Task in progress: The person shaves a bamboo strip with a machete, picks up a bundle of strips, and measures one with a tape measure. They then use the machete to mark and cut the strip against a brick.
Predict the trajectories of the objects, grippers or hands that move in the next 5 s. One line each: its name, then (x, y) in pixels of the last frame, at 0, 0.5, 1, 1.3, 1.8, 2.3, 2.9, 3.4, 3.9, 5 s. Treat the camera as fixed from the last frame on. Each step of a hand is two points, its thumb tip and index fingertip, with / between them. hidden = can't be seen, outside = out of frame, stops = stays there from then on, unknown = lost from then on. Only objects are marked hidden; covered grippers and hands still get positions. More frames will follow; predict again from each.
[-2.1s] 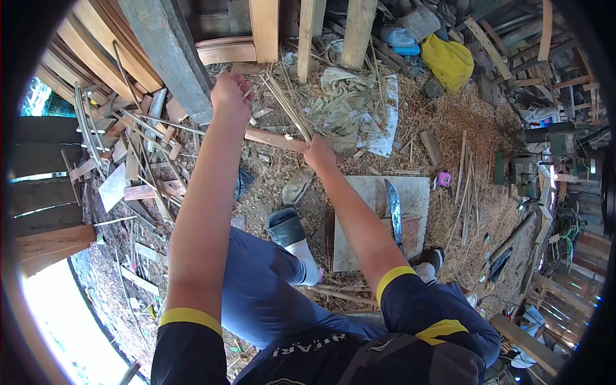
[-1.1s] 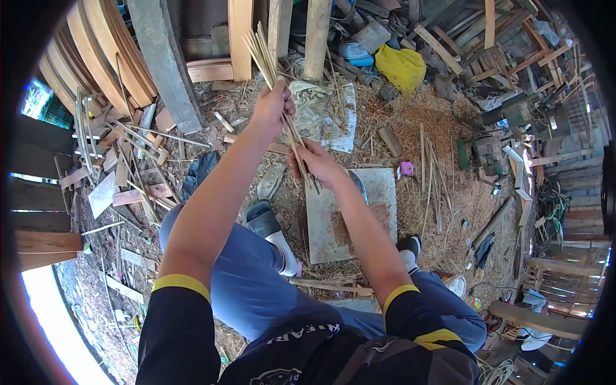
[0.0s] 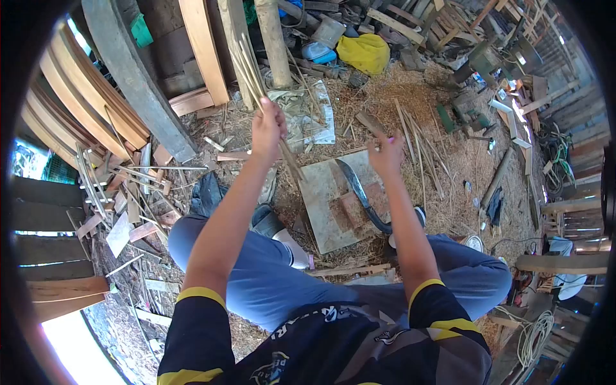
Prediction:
bundle of thin bamboo sticks: (271, 120) (310, 135) (311, 154) (299, 149) (298, 154) (283, 151) (256, 136) (261, 149) (258, 149) (256, 134)
left hand: (266, 97)/(276, 116) (328, 138)/(328, 145) (329, 144)/(327, 156) (318, 137)/(318, 151) (302, 124)/(305, 142) (275, 116)/(287, 133) (236, 97)/(245, 117) (241, 118)/(249, 126) (241, 130)/(243, 139) (198, 138)/(208, 136)
right hand: (369, 144)/(377, 130) (404, 155)/(406, 150) (396, 160)/(397, 156) (386, 162)/(388, 155) (350, 183)/(357, 165) (302, 201)/(313, 214) (318, 177)/(300, 191) (289, 182)/(284, 192) (279, 181)/(284, 185) (275, 153)/(277, 147)

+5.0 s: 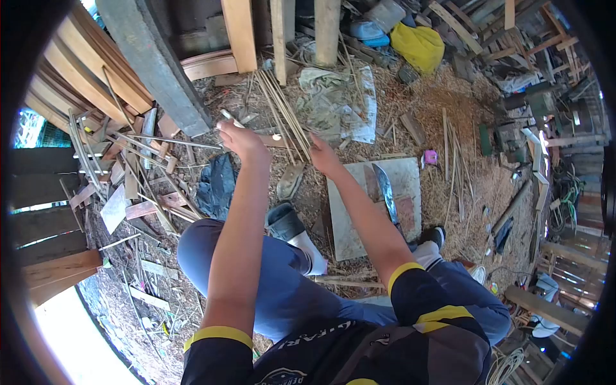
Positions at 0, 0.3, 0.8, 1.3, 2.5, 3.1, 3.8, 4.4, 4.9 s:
machete with black handle: (390, 202) (390, 202) (388, 202) (449, 211) (485, 226) (482, 233) (481, 230) (481, 223) (481, 219)
left hand: (218, 125)/(230, 119) (221, 124)/(236, 116) (248, 124)/(270, 122) (314, 107)/(319, 113) (389, 203)/(389, 195) (448, 207)/(448, 200) (449, 188)/(444, 183) (451, 185)/(447, 184) (451, 185)/(448, 186)
right hand: (309, 148)/(310, 139) (381, 190)/(383, 183) (394, 235)/(404, 227) (454, 248)/(459, 246) (498, 256)/(503, 246) (497, 239)/(499, 238) (496, 232)/(499, 234) (495, 219)/(499, 222) (494, 214)/(498, 218)

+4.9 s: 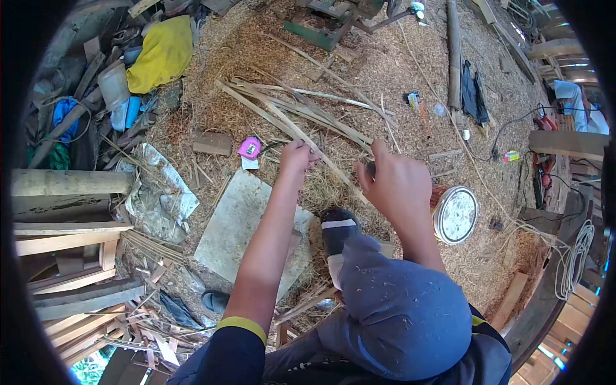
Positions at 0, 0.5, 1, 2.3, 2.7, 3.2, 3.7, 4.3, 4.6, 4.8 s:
machete with black handle: (370, 167) (376, 170) (382, 169) (408, 221) hidden hidden outside hidden (443, 117) (349, 86)
flat bamboo strip: (313, 146) (291, 134) (251, 141) (193, 332) (242, 336) (251, 335) (245, 335) (186, 331) (217, 265) (241, 220)
left hand: (308, 143)/(310, 145) (295, 140)/(296, 142) (248, 141)/(251, 139) (237, 322)/(230, 313) (260, 324)/(251, 318) (264, 319)/(250, 310) (262, 320)/(248, 311) (229, 314)/(225, 307) (224, 244)/(225, 237) (243, 201)/(244, 197)
right hand: (364, 166)/(381, 161) (371, 169)/(388, 163) (377, 166)/(396, 162) (449, 257)/(454, 221) unknown

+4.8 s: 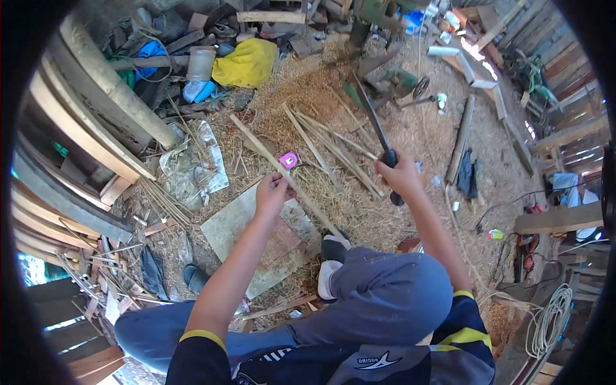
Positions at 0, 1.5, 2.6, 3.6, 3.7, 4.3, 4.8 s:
machete with black handle: (376, 125) (334, 135) (351, 125) (347, 135) (352, 136) (355, 150) (338, 157)
flat bamboo strip: (287, 179) (317, 144) stops
flat bamboo strip: hidden (320, 135) (340, 141) (309, 148) (303, 148) (271, 163) (242, 164)
left hand: (286, 176)/(286, 176) (306, 164)/(308, 165) (327, 148)/(328, 148) (306, 137)/(304, 137) (297, 137)/(294, 137) (233, 151)/(233, 151) (215, 154)/(216, 150)
right hand: (376, 163)/(383, 163) (341, 160)/(348, 151) (350, 157)/(357, 153) (343, 163)/(349, 161) (348, 165)/(352, 165) (348, 181)/(354, 181) (338, 195)/(345, 192)

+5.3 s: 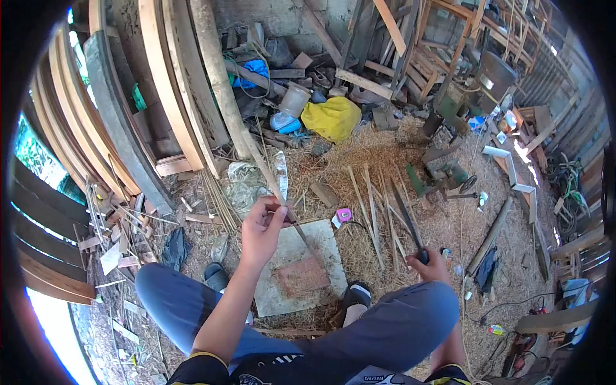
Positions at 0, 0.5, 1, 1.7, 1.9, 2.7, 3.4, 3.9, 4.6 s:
machete with black handle: (409, 223) (450, 177) (348, 195) (346, 242) (345, 240) (275, 247) (255, 248) (264, 242) (259, 242)
flat bamboo strip: (287, 210) (296, 231) (297, 252) (283, 246) (281, 244) (269, 261) (284, 274) (289, 277) (290, 278)
left hand: (282, 209)/(281, 204) (286, 259)/(283, 251) (289, 276)/(283, 266) (282, 271)/(275, 263) (280, 269)/(274, 261) (262, 274)/(260, 264) (276, 287)/(273, 279) (281, 290)/(278, 280) (282, 291)/(279, 281)
right hand: (411, 258)/(416, 258) (456, 242)/(461, 235) (351, 285)/(358, 272) (344, 290)/(348, 287) (344, 290)/(349, 286) (277, 314)/(287, 311) (267, 319)/(271, 317) (275, 311)/(275, 311) (273, 308)/(273, 309)

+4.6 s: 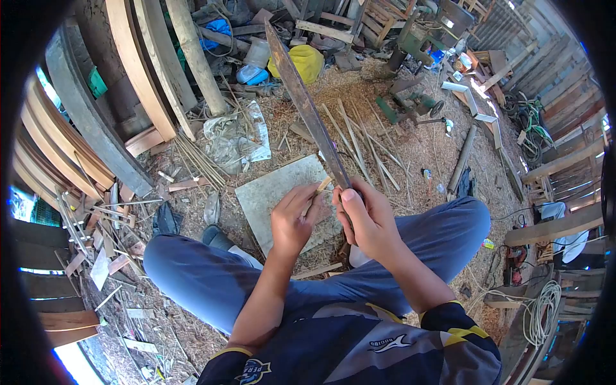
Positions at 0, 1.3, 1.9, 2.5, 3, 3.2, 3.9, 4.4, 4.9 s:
machete with black handle: (314, 127) (312, 128) (309, 138) (301, 151) (301, 152) (307, 150) (317, 155) (323, 171) (305, 199)
flat bamboo strip: (321, 186) (323, 186) (320, 191) (314, 208) (316, 212) (317, 214) (321, 220) (329, 233) hidden
left hand: (319, 198)/(317, 187) (321, 198)/(319, 187) (320, 202)/(317, 188) (318, 210)/(318, 196) (320, 213)/(320, 200) (322, 214)/(320, 202) (328, 216)/(328, 203) (332, 226)/(332, 213) (336, 244)/(337, 227)
right hand: (344, 188)/(334, 201) (344, 189)/(334, 202) (333, 202)/(333, 205) (330, 220)/(333, 211) (331, 224)/(335, 214) (337, 221)/(338, 216) (348, 223)/(344, 226) (348, 245)/(349, 241) (348, 272)/(355, 262)

